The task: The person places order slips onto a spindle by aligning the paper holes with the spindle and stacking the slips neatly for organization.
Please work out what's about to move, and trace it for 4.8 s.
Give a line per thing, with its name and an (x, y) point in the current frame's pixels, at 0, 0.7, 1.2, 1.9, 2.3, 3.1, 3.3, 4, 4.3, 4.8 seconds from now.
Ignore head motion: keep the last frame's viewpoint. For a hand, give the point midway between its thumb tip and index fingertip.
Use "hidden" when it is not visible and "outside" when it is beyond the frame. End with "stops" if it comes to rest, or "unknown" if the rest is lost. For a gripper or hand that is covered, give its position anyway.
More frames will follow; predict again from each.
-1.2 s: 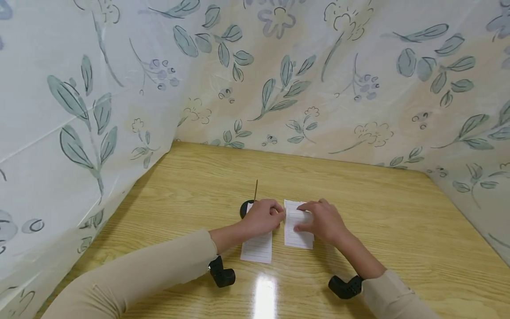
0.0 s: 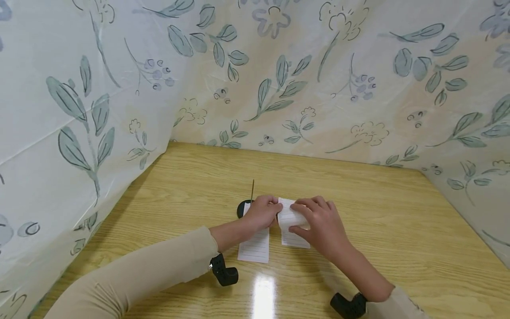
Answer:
white lined order slip: (292, 221) (280, 229) (269, 232) (263, 228) (257, 225) (255, 214) (255, 212) (253, 204) stops
left hand: (285, 207) (275, 207) (266, 207) (259, 204) (255, 196) (252, 185) (252, 183) (251, 180) stops
right hand: (292, 220) (288, 209) (276, 200) (263, 201) (257, 196) (255, 184) (256, 182) stops

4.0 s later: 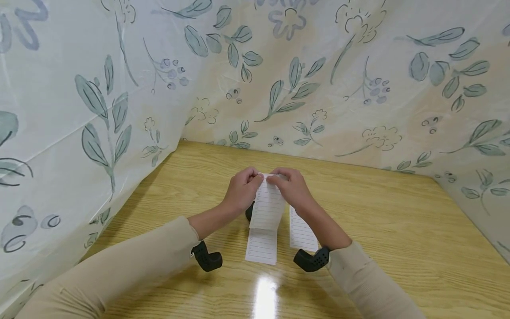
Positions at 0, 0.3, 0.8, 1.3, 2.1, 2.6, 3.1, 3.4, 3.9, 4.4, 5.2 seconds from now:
white lined order slip: (268, 203) (267, 201) (266, 200) (266, 202) (265, 208) (265, 216) (264, 223) (264, 227) (262, 230) (263, 232) (266, 232)
left hand: (264, 180) (264, 178) (264, 178) (264, 180) (262, 187) (261, 194) (260, 200) (259, 202) (258, 206) stops
right hand: (268, 179) (269, 177) (269, 178) (270, 180) (267, 187) (266, 193) (265, 199) (265, 202) (266, 205) (266, 208) (270, 210)

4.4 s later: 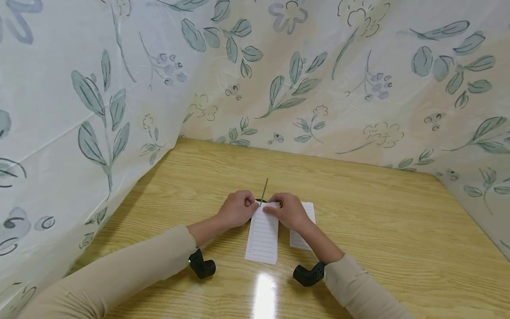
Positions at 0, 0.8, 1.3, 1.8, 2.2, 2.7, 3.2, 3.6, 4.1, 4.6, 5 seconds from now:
white lined order slip: (263, 231) (273, 228) (277, 253) stops
white lined order slip: (300, 233) (300, 233) (300, 233) (300, 233) (300, 233) (309, 228) (308, 227) (309, 228) (309, 221) (302, 223) (293, 234)
left hand: (258, 207) (259, 205) (259, 206) (272, 219) (280, 221) (284, 222) (286, 221) (289, 215) (293, 210) (287, 211) (282, 208)
right hand: (266, 207) (270, 208) (277, 203) (288, 212) (300, 221) (303, 226) (305, 222) (306, 217) (303, 218) (296, 222) (297, 200)

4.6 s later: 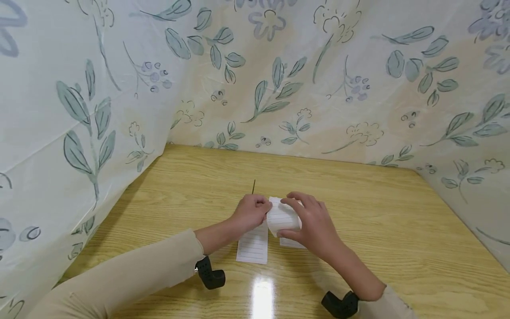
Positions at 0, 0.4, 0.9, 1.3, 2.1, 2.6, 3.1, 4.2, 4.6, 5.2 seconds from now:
white lined order slip: (283, 217) (274, 228) (267, 227) (263, 226) (258, 216) (253, 208) (249, 200) (249, 210) (250, 215) (249, 222)
left hand: (273, 209) (268, 207) (263, 205) (259, 203) (254, 190) (251, 182) (250, 180) (249, 187) (248, 193) (247, 200)
right hand: (281, 219) (282, 198) (272, 198) (265, 199) (259, 187) (257, 180) (258, 178) (255, 185) (255, 191) (255, 199)

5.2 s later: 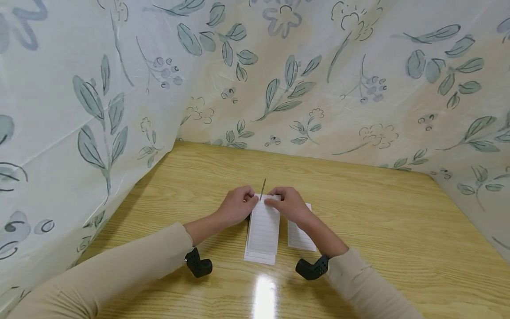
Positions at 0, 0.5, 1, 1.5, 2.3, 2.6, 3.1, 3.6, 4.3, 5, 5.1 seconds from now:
white lined order slip: (264, 226) (261, 232) (257, 236) (257, 237) (274, 246) stops
white lined order slip: (298, 233) (298, 233) (298, 233) (298, 233) (298, 233) (298, 233) (298, 233) (311, 228) (313, 225) (312, 245) (311, 248)
left hand: (258, 201) (256, 206) (256, 210) (255, 212) (260, 205) (265, 214) (279, 218) (285, 220) (289, 213) stops
right hand: (266, 200) (266, 206) (266, 209) (265, 211) (279, 208) (287, 216) (302, 220) (305, 221) (303, 219) (301, 218) (301, 213)

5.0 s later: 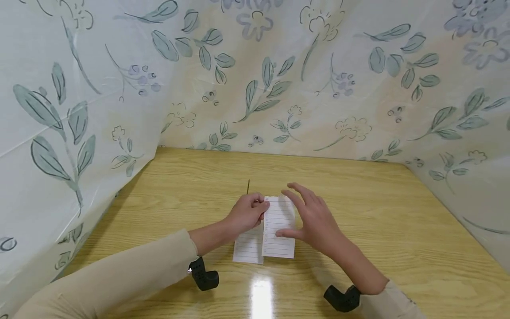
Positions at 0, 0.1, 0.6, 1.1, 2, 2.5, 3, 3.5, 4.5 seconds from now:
white lined order slip: (279, 227) (277, 229) (275, 224) (267, 215) (261, 208) (257, 202) (256, 198) stops
left hand: (271, 208) (270, 208) (266, 207) (258, 202) (252, 191) (250, 181) (251, 178) stops
right hand: (282, 212) (282, 207) (274, 197) (262, 197) (256, 189) (255, 180) (255, 176) stops

